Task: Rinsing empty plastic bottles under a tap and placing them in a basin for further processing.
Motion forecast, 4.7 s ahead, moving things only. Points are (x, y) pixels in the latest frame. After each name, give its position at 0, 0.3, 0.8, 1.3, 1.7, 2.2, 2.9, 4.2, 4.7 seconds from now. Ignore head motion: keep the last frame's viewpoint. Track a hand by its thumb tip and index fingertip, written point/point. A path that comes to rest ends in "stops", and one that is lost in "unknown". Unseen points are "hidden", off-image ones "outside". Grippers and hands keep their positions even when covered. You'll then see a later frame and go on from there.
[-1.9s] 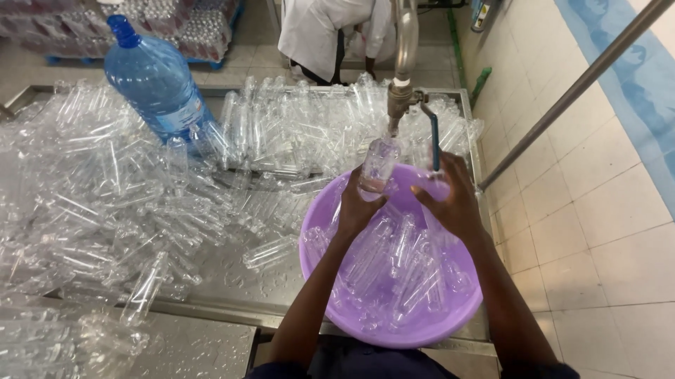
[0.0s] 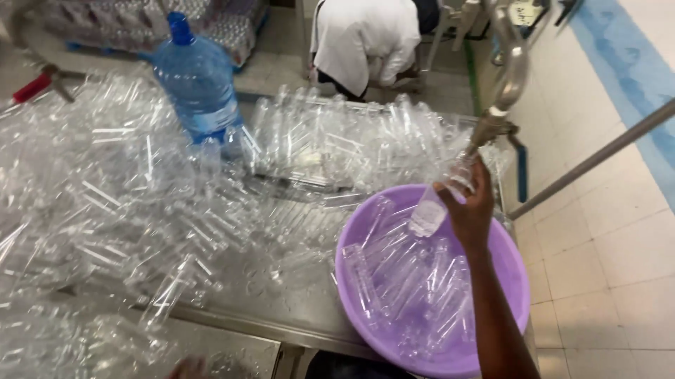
clear plastic bottle: (441, 199) (443, 202) (425, 196) (417, 194) (420, 191) (416, 190) (413, 190) (429, 189) (430, 191)
clear plastic bottle: hidden hidden hidden (467, 270) (570, 264) outside outside (559, 225) (532, 221)
left hand: (225, 347)/(225, 332) (390, 258)/(363, 226) (447, 224)/(409, 190) (438, 224)/(406, 197) (438, 223)/(405, 195) (441, 214)/(391, 188) (439, 214)/(390, 187) (448, 218)/(417, 190) (448, 221)/(419, 191)
right hand: (436, 186)/(475, 155) (434, 191)/(472, 158) (450, 225)/(455, 203) (459, 263)/(474, 238) (579, 256)/(598, 207) outside outside (533, 220)/(557, 184) (503, 219)/(541, 179)

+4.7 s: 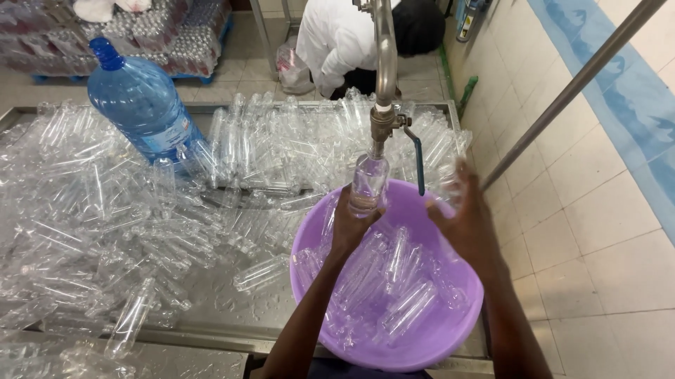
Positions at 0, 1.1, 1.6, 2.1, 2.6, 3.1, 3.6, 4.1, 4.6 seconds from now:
clear plastic bottle: (368, 184) outside outside hidden hidden hidden hidden hidden hidden
clear plastic bottle: (451, 205) (394, 194) (386, 192) (378, 191) (382, 187) (380, 175) (375, 177) stops
clear plastic bottle: hidden hidden hidden hidden hidden hidden hidden (443, 235) (438, 213)
left hand: (386, 213)/(360, 186) outside outside outside (326, 244)/(300, 221) (395, 204)/(366, 170) (388, 203)/(361, 174) stops
right hand: (425, 206)/(456, 162) (387, 173)/(399, 161) unknown

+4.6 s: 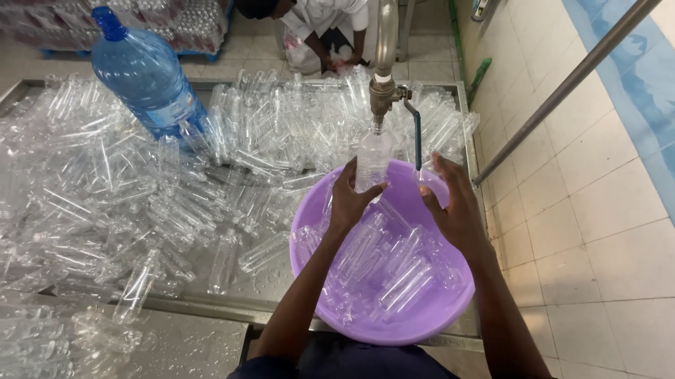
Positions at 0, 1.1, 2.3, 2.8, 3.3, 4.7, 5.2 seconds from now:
clear plastic bottle: (372, 162) (373, 165) outside hidden hidden hidden hidden
clear plastic bottle: (432, 200) (430, 197) hidden hidden (379, 166) (378, 162) (378, 160)
clear plastic bottle: hidden hidden hidden hidden hidden (399, 228) (421, 237)
left hand: (385, 189)/(358, 159) (381, 198)/(357, 166) outside outside (138, 340)/(114, 342) (393, 194)/(366, 168) (390, 191)/(365, 164)
right hand: (422, 190)/(433, 156) (412, 181)/(424, 147) unknown

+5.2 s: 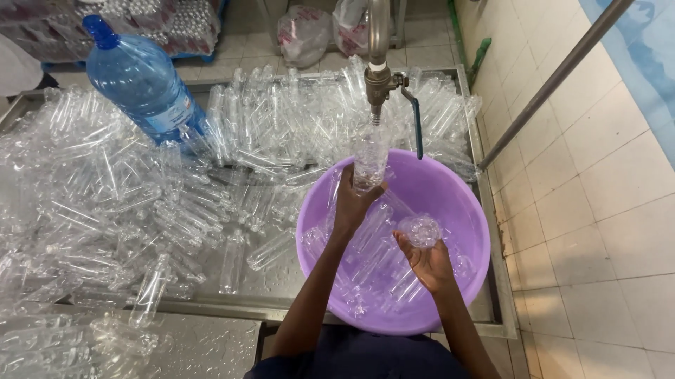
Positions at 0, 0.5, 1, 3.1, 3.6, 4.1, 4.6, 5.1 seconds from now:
clear plastic bottle: (370, 159) (371, 161) (371, 163) outside hidden hidden hidden hidden
clear plastic bottle: (420, 233) (412, 240) (408, 250) hidden (388, 167) (382, 157) (383, 157) (381, 151)
blue tap lever: (418, 124) (418, 124) (418, 124) (418, 124) (418, 124) (418, 124) (418, 124) (423, 111)
left hand: (384, 191)/(358, 164) (386, 193)/(364, 169) (386, 194)/(365, 169) outside outside (392, 201)/(351, 155) (404, 179)/(371, 151) (403, 177)/(369, 148)
right hand: (428, 229)/(409, 230) (427, 226)/(406, 226) (425, 222)/(406, 216) unknown

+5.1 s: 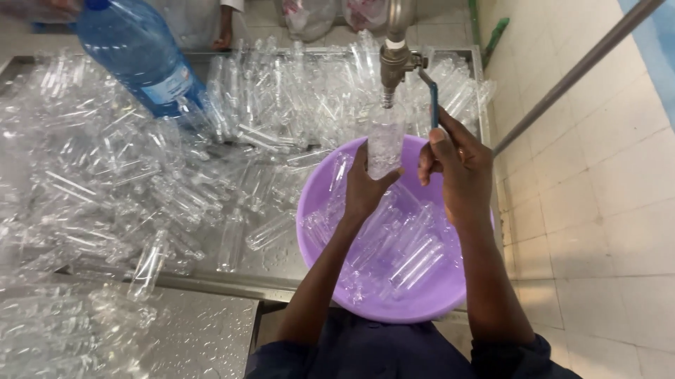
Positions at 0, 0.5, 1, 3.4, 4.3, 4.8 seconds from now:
clear plastic bottle: hidden hidden hidden (403, 158) (393, 140) (392, 143)
left hand: (406, 173)/(372, 139) (406, 173)/(374, 139) (400, 174)/(369, 140) outside (411, 173)/(381, 130) (409, 173)/(380, 135)
right hand: (435, 131)/(433, 107) (458, 153)/(440, 134) (443, 257)/(431, 226) (398, 148)/(411, 130) (396, 161)/(429, 115) (427, 249)/(406, 231)

